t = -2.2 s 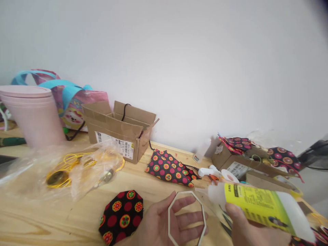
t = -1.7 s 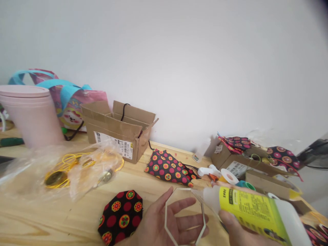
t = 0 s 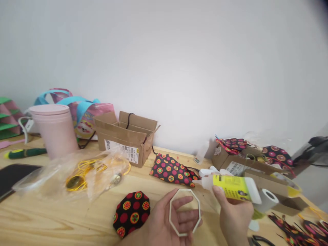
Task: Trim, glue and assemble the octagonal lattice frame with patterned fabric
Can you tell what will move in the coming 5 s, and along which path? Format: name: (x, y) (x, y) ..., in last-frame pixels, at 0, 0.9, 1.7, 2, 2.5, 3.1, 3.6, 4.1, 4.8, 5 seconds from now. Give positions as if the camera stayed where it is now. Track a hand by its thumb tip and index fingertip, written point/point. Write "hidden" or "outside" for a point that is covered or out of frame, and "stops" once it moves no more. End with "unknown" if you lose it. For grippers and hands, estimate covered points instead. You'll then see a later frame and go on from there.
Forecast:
white octagonal frame: (184, 213) (181, 198) (183, 200) (183, 201) stops
white glue bottle with yellow label: (231, 187) (223, 183) (219, 188) stops
left hand: (176, 186)/(191, 197) (175, 178)/(190, 184) (175, 180)/(189, 188) stops
right hand: (214, 182)/(223, 174) (204, 180)/(213, 172) (196, 182)/(212, 172) (197, 183)/(214, 173) (198, 182)/(216, 171) (198, 182)/(217, 170) (197, 183)/(217, 170) (194, 184)/(214, 170) (196, 182)/(211, 176) (196, 182)/(211, 176)

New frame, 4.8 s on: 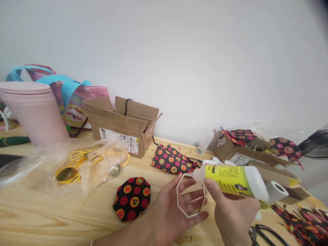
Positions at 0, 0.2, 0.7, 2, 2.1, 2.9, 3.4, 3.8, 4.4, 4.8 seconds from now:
white glue bottle with yellow label: (231, 180) (231, 180) (227, 180) (219, 191) (234, 183) (237, 183) (240, 186) (235, 187) (232, 189) (231, 187)
right hand: (205, 175)/(221, 167) (205, 175)/(220, 168) (201, 178)/(215, 167) (194, 188)/(210, 171) (205, 177)/(225, 165) (210, 176)/(228, 163) (210, 178)/(230, 163) (208, 178)/(228, 163) stops

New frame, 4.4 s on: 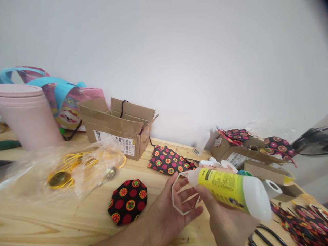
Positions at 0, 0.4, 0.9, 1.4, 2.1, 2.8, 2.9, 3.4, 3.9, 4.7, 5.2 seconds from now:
white octagonal frame: (186, 193) (186, 193) (185, 191) (181, 189) (177, 187) (183, 196) stops
white glue bottle with yellow label: (227, 189) (226, 187) (235, 178) (241, 180) (247, 187) (213, 195) (211, 197) (213, 197) (215, 193) (211, 196) (211, 194)
left hand: (178, 174)/(190, 178) (180, 175)/(190, 178) (177, 172)/(189, 177) (175, 170)/(188, 174) (171, 167)/(190, 171) (177, 172)/(199, 185) (177, 172)/(199, 185) (180, 175)/(200, 186) (179, 175)/(199, 185) (178, 174)/(199, 187) (178, 174)/(200, 187)
right hand: (201, 180)/(223, 162) (202, 178)/(223, 161) (208, 173)/(226, 164) (215, 171)/(231, 164) (218, 175)/(236, 165) (189, 195)/(200, 179) (186, 200)/(196, 184) (188, 200)/(200, 181) (190, 198)/(200, 181) (186, 199)/(195, 181) (185, 203)/(196, 180)

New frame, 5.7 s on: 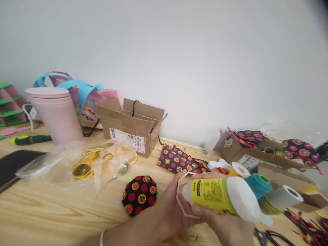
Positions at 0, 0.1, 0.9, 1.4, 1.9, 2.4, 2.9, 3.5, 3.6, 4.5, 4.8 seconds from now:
white octagonal frame: (191, 195) (191, 196) (188, 187) (189, 188) (189, 189) (191, 192) (191, 192) (191, 191) (191, 191) (190, 189) (190, 188)
white glue bottle with yellow label: (218, 195) (222, 192) (256, 187) (253, 194) (252, 193) (255, 193) (257, 194) (258, 195) (255, 194) stops
left hand: (186, 171)/(208, 184) (186, 171)/(206, 183) (180, 164)/(199, 175) (184, 167)/(199, 176) (184, 167)/(200, 178) (184, 167)/(205, 181) (184, 168)/(204, 180) (185, 168)/(204, 180) (186, 168)/(203, 179) (184, 165)/(203, 180) (184, 165)/(204, 180)
right hand: (194, 204)/(202, 181) (196, 196)/(206, 178) (227, 184)/(238, 170) (226, 190)/(239, 174) (227, 190)/(238, 176) (232, 189)/(241, 172) (235, 194)/(242, 174) (227, 197)/(237, 174) (228, 196)/(236, 172) (230, 189)/(245, 172) (230, 192)/(238, 174)

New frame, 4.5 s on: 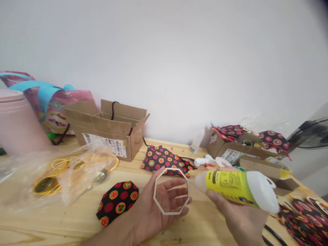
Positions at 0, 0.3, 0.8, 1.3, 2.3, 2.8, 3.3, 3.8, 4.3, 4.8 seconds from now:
white octagonal frame: (171, 191) (172, 190) (171, 190) (170, 187) (170, 187) (169, 185) (169, 184) (168, 182) (169, 184) (169, 185)
white glue bottle with yellow label: (235, 187) (231, 188) (229, 187) (244, 179) (230, 192) (227, 192) (227, 192) (223, 195) (219, 200) (219, 196)
left hand: (165, 167)/(185, 180) (166, 167)/(185, 180) (165, 168)/(185, 181) (163, 165)/(184, 178) (163, 164)/(183, 176) (163, 164)/(182, 175) (162, 164)/(181, 174) stops
right hand: (209, 187)/(223, 168) (207, 191)/(216, 171) (204, 192)/(218, 169) (216, 178)/(227, 161) (204, 193)/(216, 173) (202, 196)/(211, 174) (201, 200)/(209, 179) (200, 204)/(206, 180) (195, 210)/(204, 185) (195, 207)/(200, 175)

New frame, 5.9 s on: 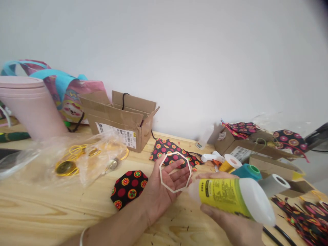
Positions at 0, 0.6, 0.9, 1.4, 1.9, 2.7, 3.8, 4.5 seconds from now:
white octagonal frame: (175, 172) (175, 174) (176, 175) (176, 174) (178, 178) (189, 208) (183, 194) (184, 196)
white glue bottle with yellow label: (229, 195) (235, 192) (221, 202) (225, 200) (218, 207) (233, 211) (222, 196) (220, 196)
left hand: (166, 155)/(183, 160) (168, 156)/(183, 161) (167, 156)/(182, 161) (167, 155)/(182, 160) (169, 157)/(185, 164) (187, 175)/(201, 198) (186, 169)/(200, 183) (189, 170)/(200, 184)
right hand: (200, 202)/(208, 177) (204, 198)/(210, 175) (194, 209)/(204, 184) (193, 206)/(200, 184) (190, 216)/(203, 185) (199, 226)/(207, 185) (199, 208)/(207, 185) (199, 208)/(210, 199)

